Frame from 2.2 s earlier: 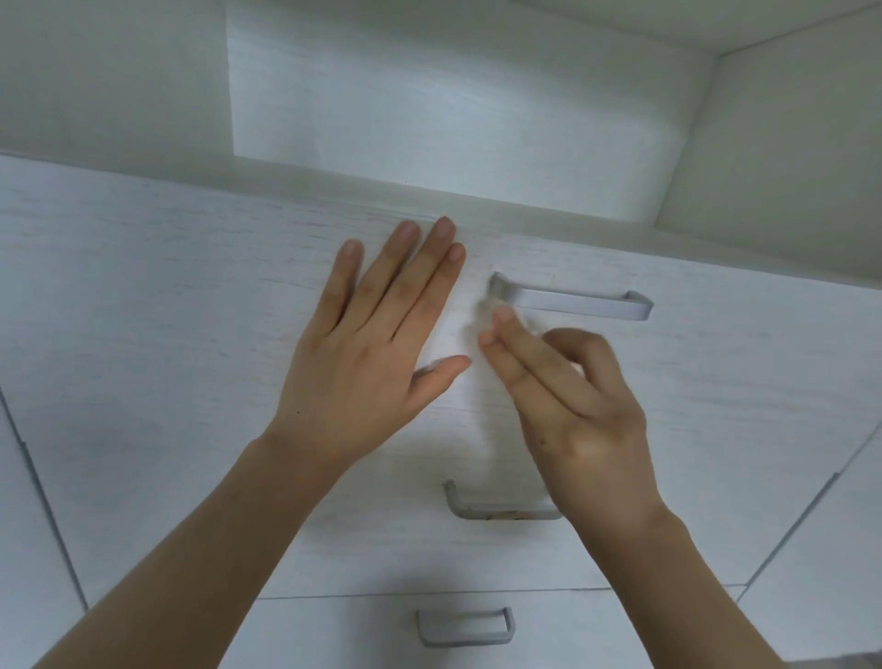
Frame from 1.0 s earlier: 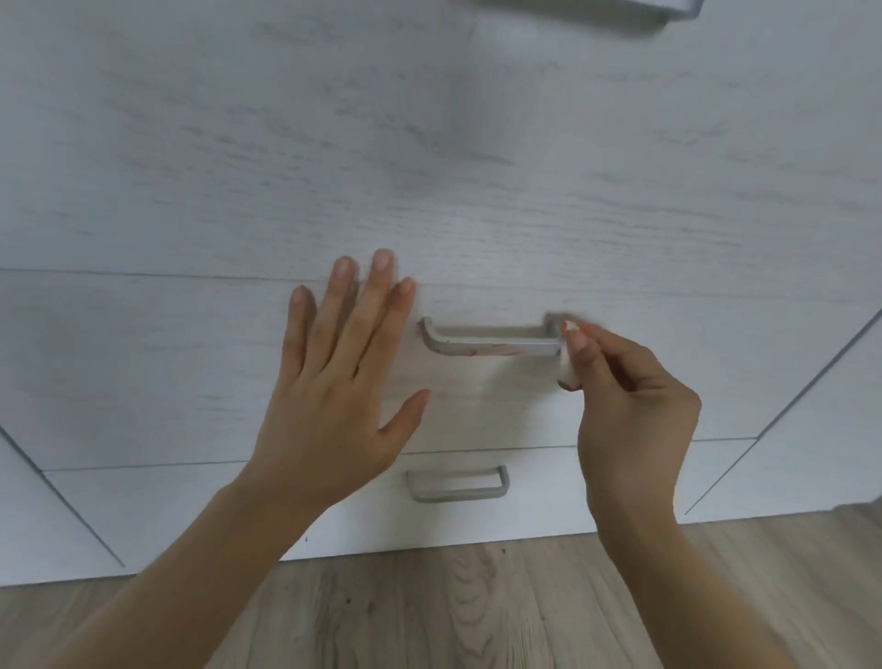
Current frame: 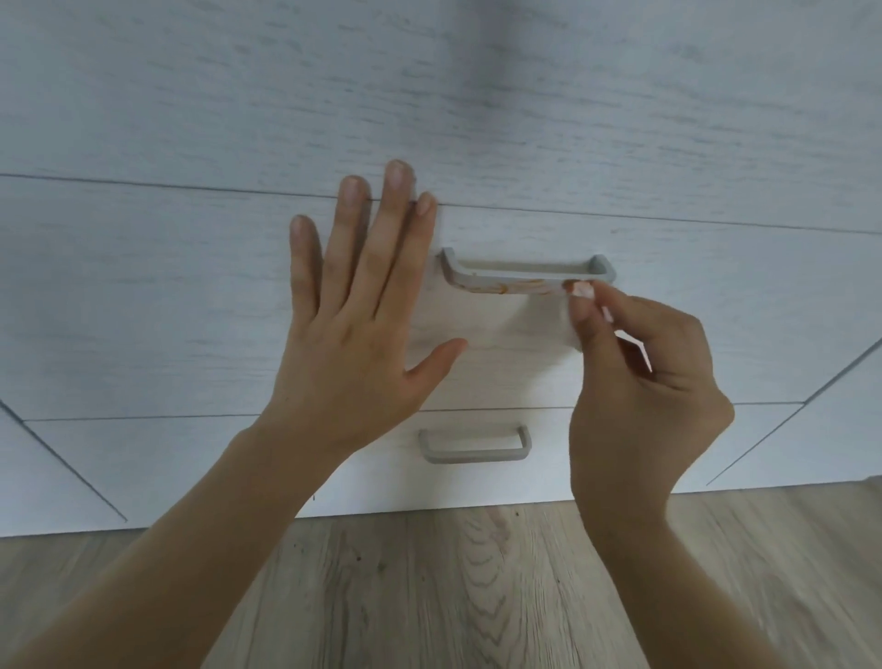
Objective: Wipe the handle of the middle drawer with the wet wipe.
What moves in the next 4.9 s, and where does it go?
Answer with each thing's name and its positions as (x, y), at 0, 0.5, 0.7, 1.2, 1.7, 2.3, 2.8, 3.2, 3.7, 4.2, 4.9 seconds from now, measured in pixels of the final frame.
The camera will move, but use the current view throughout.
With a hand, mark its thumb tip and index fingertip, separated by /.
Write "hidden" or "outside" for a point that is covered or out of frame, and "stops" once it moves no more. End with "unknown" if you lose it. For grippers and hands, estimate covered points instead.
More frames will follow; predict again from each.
white wet wipe: (579, 306) (581, 293) (572, 299) (569, 295) (553, 297) (558, 288) (506, 306) (515, 292) (524, 295) (472, 297) (476, 293)
left hand: (462, 317)/(407, 185) (461, 314)/(405, 187) (461, 316)/(403, 186) (459, 317)/(407, 184) (455, 317)/(406, 189) (438, 311)/(405, 186) (439, 313)/(406, 188) (435, 316)/(397, 197) (432, 319)/(393, 196) (428, 317)/(377, 196) (426, 316)/(375, 196)
right hand: (582, 297)/(595, 275) (594, 274)/(605, 284) (590, 278)/(602, 285) (576, 276)/(599, 276) (570, 275)/(585, 282) (568, 269)/(583, 276) (516, 288)/(522, 275) (528, 272)/(536, 261) (532, 273)/(538, 267) (482, 271)/(486, 250) (478, 259)/(491, 239)

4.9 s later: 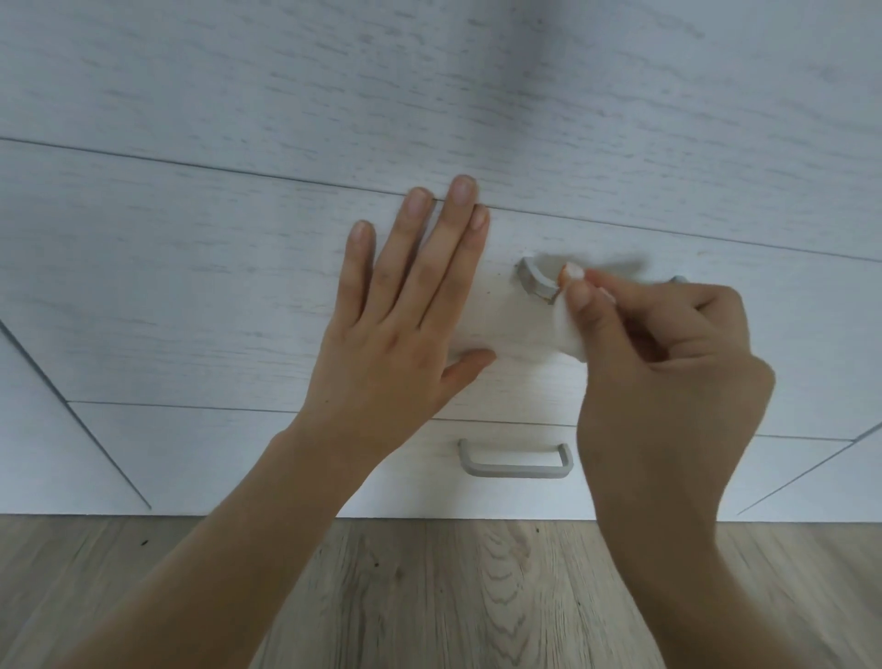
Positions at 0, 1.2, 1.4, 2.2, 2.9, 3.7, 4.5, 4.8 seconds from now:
white wet wipe: (568, 308) (508, 298) (513, 306) (685, 388) (574, 480) (578, 476) (549, 488) (535, 487)
left hand: (486, 325)/(461, 199) (484, 318)/(461, 201) (482, 319)/(459, 202) (459, 377)/(448, 271) (428, 500)/(456, 418) (427, 489)/(455, 413) stops
right hand: (572, 272)/(592, 253) (519, 277)/(533, 301) (530, 274)/(545, 303) (723, 353)/(728, 374) (590, 460)/(581, 447) (566, 467)/(579, 459) (545, 476)/(552, 463) (543, 474)/(552, 461)

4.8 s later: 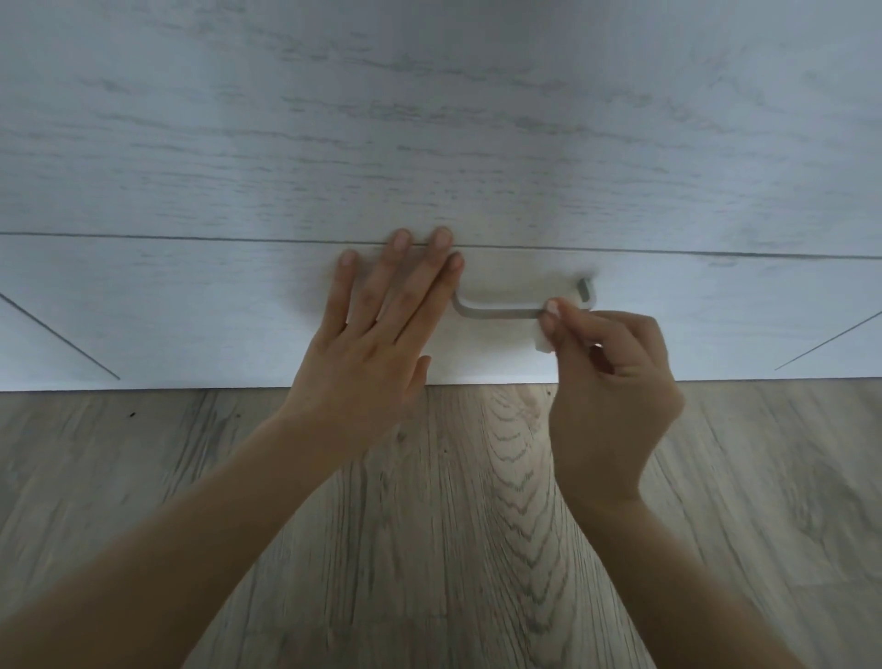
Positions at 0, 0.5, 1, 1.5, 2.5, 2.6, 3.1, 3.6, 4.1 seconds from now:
white wet wipe: (546, 327) (522, 327) (554, 326) (542, 328) (479, 329) (481, 326) (450, 313) (600, 325) (515, 319)
left hand: (413, 344)/(443, 242) (408, 344)/(443, 243) (404, 342)/(442, 240) (403, 341)/(440, 241) (393, 328)/(436, 245) (390, 327)/(436, 243) (395, 323)/(436, 242) (385, 330)/(434, 244) (360, 338)/(429, 253)
right hand: (556, 312)/(569, 294) (529, 315)/(543, 292) (554, 309)/(567, 289) (546, 314)/(559, 294) (488, 316)/(495, 303) (493, 315)/(499, 304) (463, 314)/(465, 301) (614, 299)/(621, 287) (519, 299)/(516, 282)

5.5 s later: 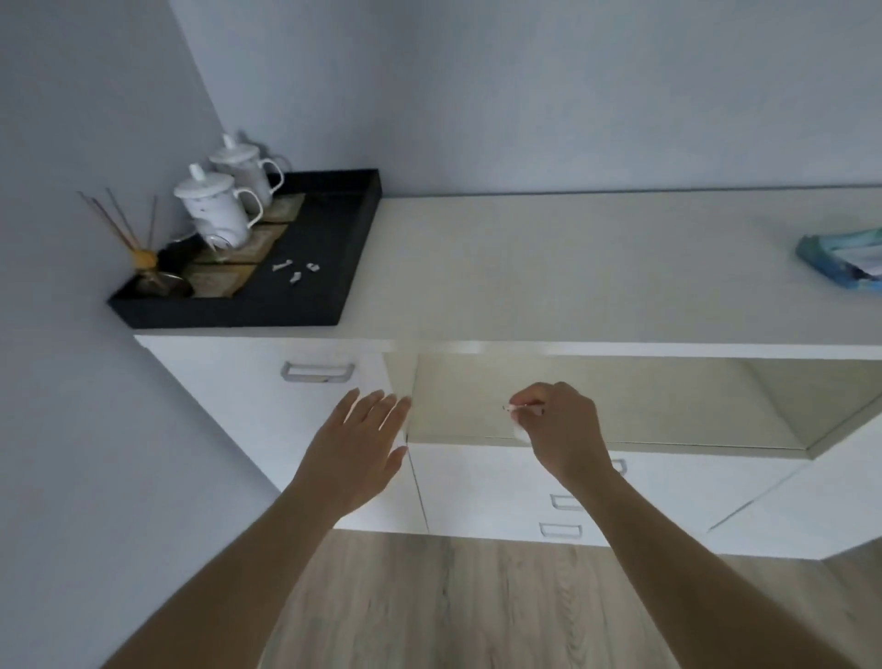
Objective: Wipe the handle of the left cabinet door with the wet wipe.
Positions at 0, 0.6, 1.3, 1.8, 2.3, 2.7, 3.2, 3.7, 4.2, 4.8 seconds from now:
white wet wipe: (518, 415) (345, 398) (332, 402) (346, 373) (340, 378) (334, 376) (348, 377) (320, 374) (327, 384) (305, 378)
left hand: (392, 461)/(393, 407) (250, 428)/(260, 373) (270, 378)/(282, 343) (277, 371)/(280, 343) (280, 371)/(290, 348) stops
right hand: (521, 404)/(508, 403) (351, 387)/(342, 385) (343, 385)/(335, 383) (355, 365)/(356, 358) (337, 382)/(348, 366) (334, 378)/(341, 369) (347, 378)/(354, 366) (323, 376)/(328, 365) (327, 386)/(329, 385) (307, 380)/(313, 371)

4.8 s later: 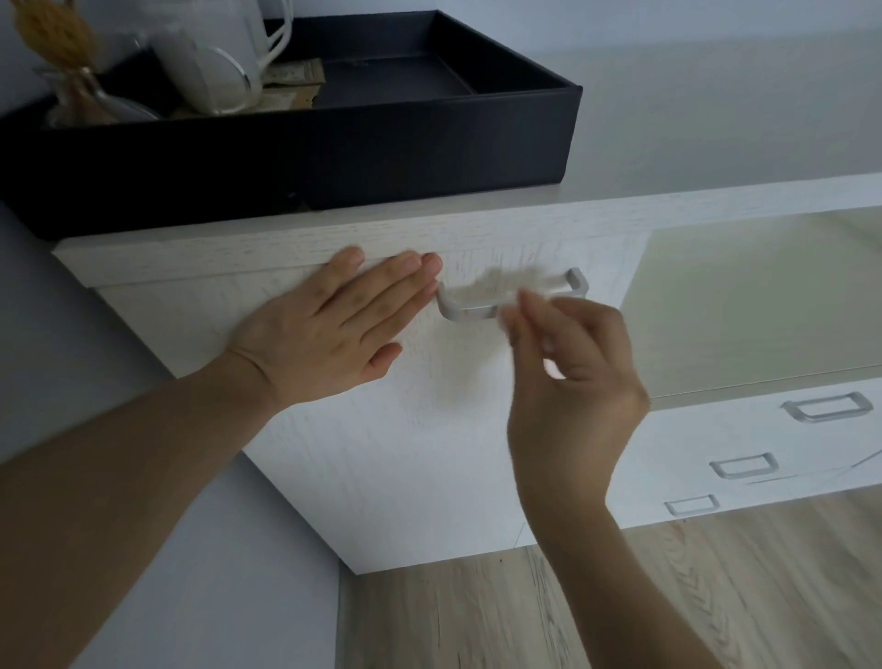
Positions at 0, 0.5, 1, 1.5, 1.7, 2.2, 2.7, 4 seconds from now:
white wet wipe: (509, 303) (560, 319) (497, 299) (469, 303) (483, 306) (451, 340) (502, 327) (590, 290)
left hand: (402, 329)/(427, 258) (392, 322)/(427, 263) (354, 330)/(390, 267) (355, 330)/(385, 267) stops
right hand: (516, 306)/(527, 285) (562, 318)/(574, 299) (491, 303)/(502, 285) (464, 303)/(476, 282) (472, 299)/(484, 281) (452, 339)/(460, 317) (511, 324)/(511, 322) (611, 276)/(606, 277)

